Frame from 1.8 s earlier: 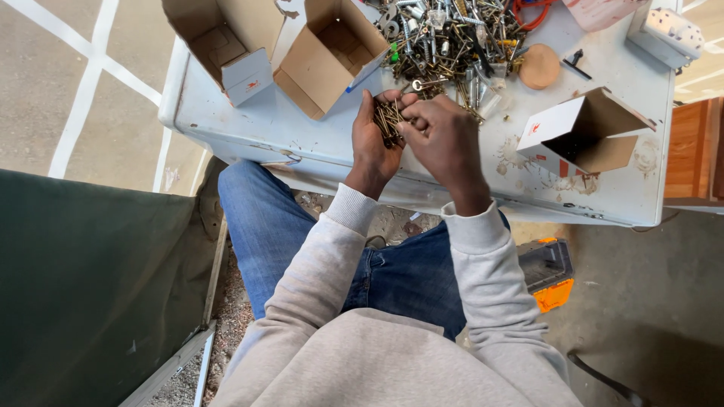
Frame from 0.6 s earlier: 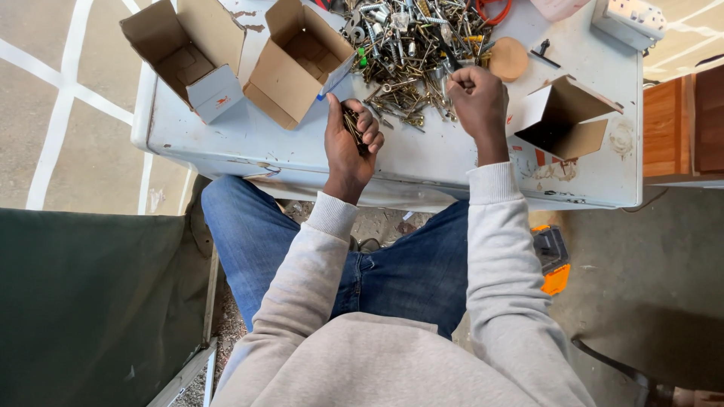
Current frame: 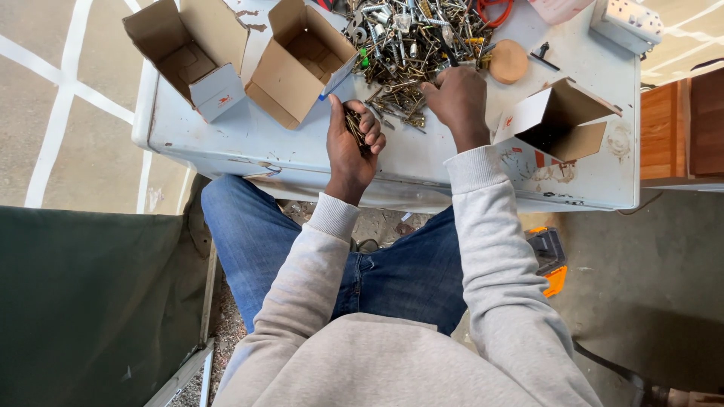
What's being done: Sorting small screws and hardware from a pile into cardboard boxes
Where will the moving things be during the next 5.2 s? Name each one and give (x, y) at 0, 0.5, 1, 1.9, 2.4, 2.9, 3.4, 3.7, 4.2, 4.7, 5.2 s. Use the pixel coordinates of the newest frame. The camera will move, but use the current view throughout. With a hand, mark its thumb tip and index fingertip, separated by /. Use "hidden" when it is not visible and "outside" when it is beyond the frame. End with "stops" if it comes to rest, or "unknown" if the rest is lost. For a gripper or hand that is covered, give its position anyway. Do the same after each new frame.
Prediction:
left hand: (331, 96)/(362, 111) (330, 97)/(362, 113) (331, 97)/(362, 111) (330, 104)/(363, 97) (330, 105)/(362, 98) (333, 103)/(364, 101) (331, 102)/(363, 102) (331, 102)/(363, 102) (333, 104)/(368, 98) stops
right hand: (419, 84)/(438, 103) (412, 98)/(419, 105) (435, 102)/(435, 101) (378, 121)/(376, 115) (372, 113)/(370, 105) (414, 137)/(403, 115) (406, 115)/(410, 104) (420, 94)/(423, 86) (410, 96)/(407, 88) (384, 120)/(372, 108) (367, 111)/(372, 86)

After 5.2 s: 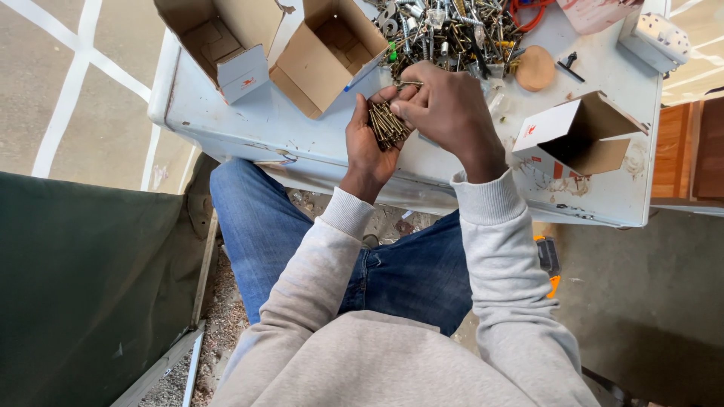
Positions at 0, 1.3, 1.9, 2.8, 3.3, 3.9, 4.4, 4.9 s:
left hand: (358, 95)/(393, 91) (357, 107)/(388, 105) (356, 105)/(388, 105) (360, 104)/(391, 103) (360, 104)/(390, 104) (362, 104)/(395, 102) (362, 105)/(392, 102) (359, 107)/(388, 103)
right hand: (396, 106)/(403, 81) (456, 120)/(460, 127) (447, 113)/(451, 115) (455, 94)/(449, 100) (448, 122)/(449, 129) (426, 121)/(426, 121) (447, 145)/(452, 142) (432, 126)/(433, 118)

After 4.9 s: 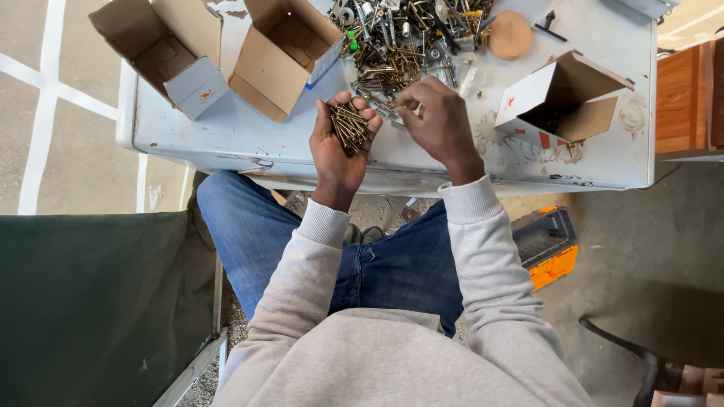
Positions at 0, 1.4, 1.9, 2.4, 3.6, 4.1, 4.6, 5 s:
white cardboard box with red markings: (560, 103) (560, 103) (560, 103) (560, 103) (560, 103) (560, 103) (580, 102) (560, 122)
large handful of long brass screws: (348, 125) (348, 126) (350, 125) (354, 130) (397, 196) (506, 158) (621, 118) (614, 119)
left hand: (319, 103)/(348, 96) (317, 107)/(345, 94) (320, 105)/(347, 92) (328, 106)/(356, 102) (372, 157)/(406, 166) (556, 101)/(535, 126) (657, 129)/(631, 142) (604, 107)/(575, 105)
right hand: (399, 113)/(398, 104) (393, 107)/(396, 108) (379, 105)/(383, 109) (380, 127)/(391, 117) (462, 193)/(441, 175) (417, 199)/(414, 216) (628, 130)/(611, 135) (605, 146)/(585, 160)

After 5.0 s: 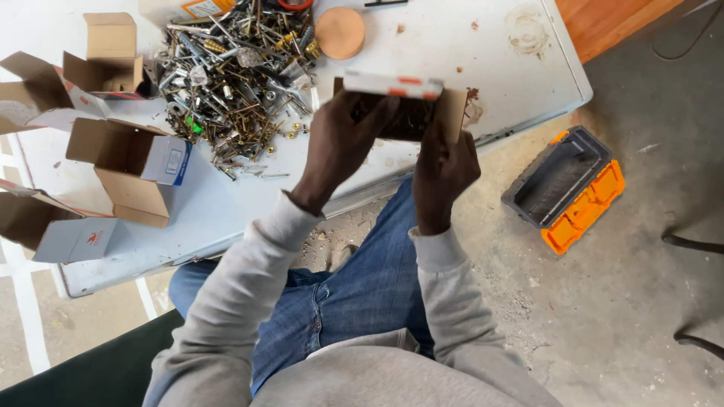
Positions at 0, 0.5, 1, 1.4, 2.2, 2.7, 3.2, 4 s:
white cardboard box with red markings: (402, 111) (381, 93) (380, 85) (373, 91) (381, 91) (387, 92) (384, 93) (422, 81)
large handful of long brass screws: (412, 104) (392, 116) (397, 91) hidden hidden hidden hidden hidden
left hand: (395, 98)/(380, 102) (437, 130)/(423, 122) (425, 120)/(399, 101) (412, 113)/(401, 106) (382, 140)/(381, 135) (371, 139)/(372, 122) (366, 162)/(373, 138) (170, 209)/(188, 197)
right hand: (437, 126)/(432, 147) (419, 119)/(416, 135) (418, 124)/(414, 124) (411, 118)/(412, 138) (405, 122)/(407, 132) (409, 122)/(409, 141) (411, 115)/(415, 137) (347, 146)/(347, 145)

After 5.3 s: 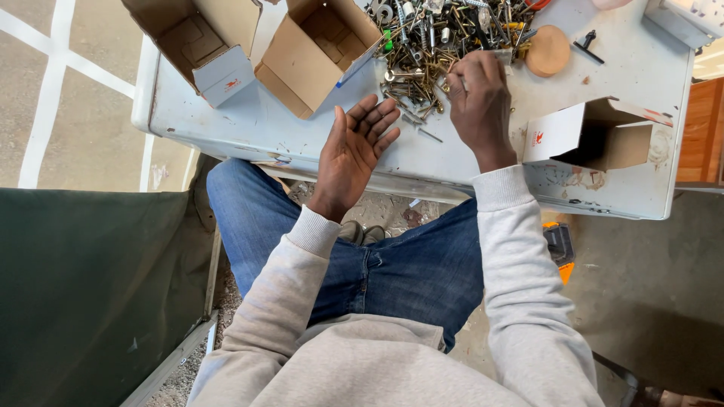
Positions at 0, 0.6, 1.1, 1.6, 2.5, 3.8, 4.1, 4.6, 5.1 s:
small bunch of brass screws: hidden hidden (361, 127) (362, 131) (355, 124) (353, 128) (346, 129) (343, 123) (352, 125)
left hand: (336, 109)/(377, 98) (361, 113)/(373, 95) (341, 107)/(360, 113) (337, 102)/(362, 98) (331, 101)/(358, 102) (328, 95)/(356, 111) (325, 98)/(352, 115) (320, 110)/(345, 104) (330, 108)/(361, 95)
right hand: (452, 72)/(457, 77) (379, 114)/(381, 117) (431, 68)/(437, 74) (424, 75)/(431, 82) (444, 79)/(443, 82) (373, 133)/(378, 131) (456, 83)/(460, 78) (435, 87)/(443, 86) (356, 120)/(359, 118)

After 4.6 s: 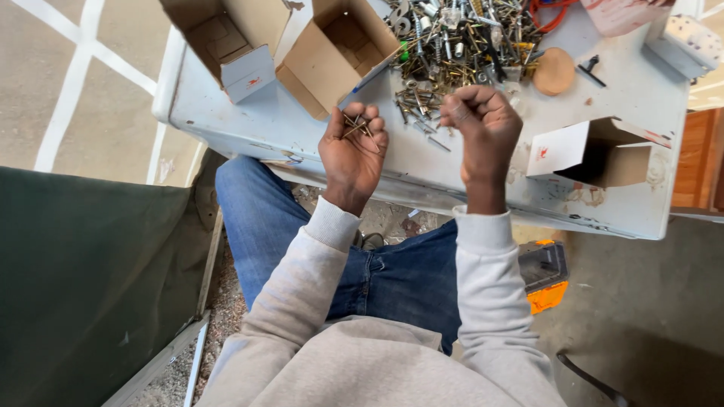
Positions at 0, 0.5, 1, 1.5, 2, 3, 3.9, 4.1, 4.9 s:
small bunch of brass screws: (356, 125) (365, 128) (362, 134) (371, 141) (369, 142) (374, 134) (376, 134) (382, 131) (380, 129)
left hand: (335, 112)/(360, 107) (346, 111)/(377, 99) (340, 108)/(368, 126) (340, 110)/(381, 121) (342, 109)/(378, 135) (345, 104)/(380, 114) (359, 99)/(383, 128) (364, 97)/(393, 115) (372, 96)/(389, 121)
right hand: (449, 95)/(457, 95) (373, 121)/(376, 119) (386, 158)/(397, 166) (380, 146)/(384, 145) (370, 154)/(379, 145) (453, 128)/(455, 131) (480, 103)/(481, 99) (482, 92)/(490, 95) (457, 99)/(460, 93)

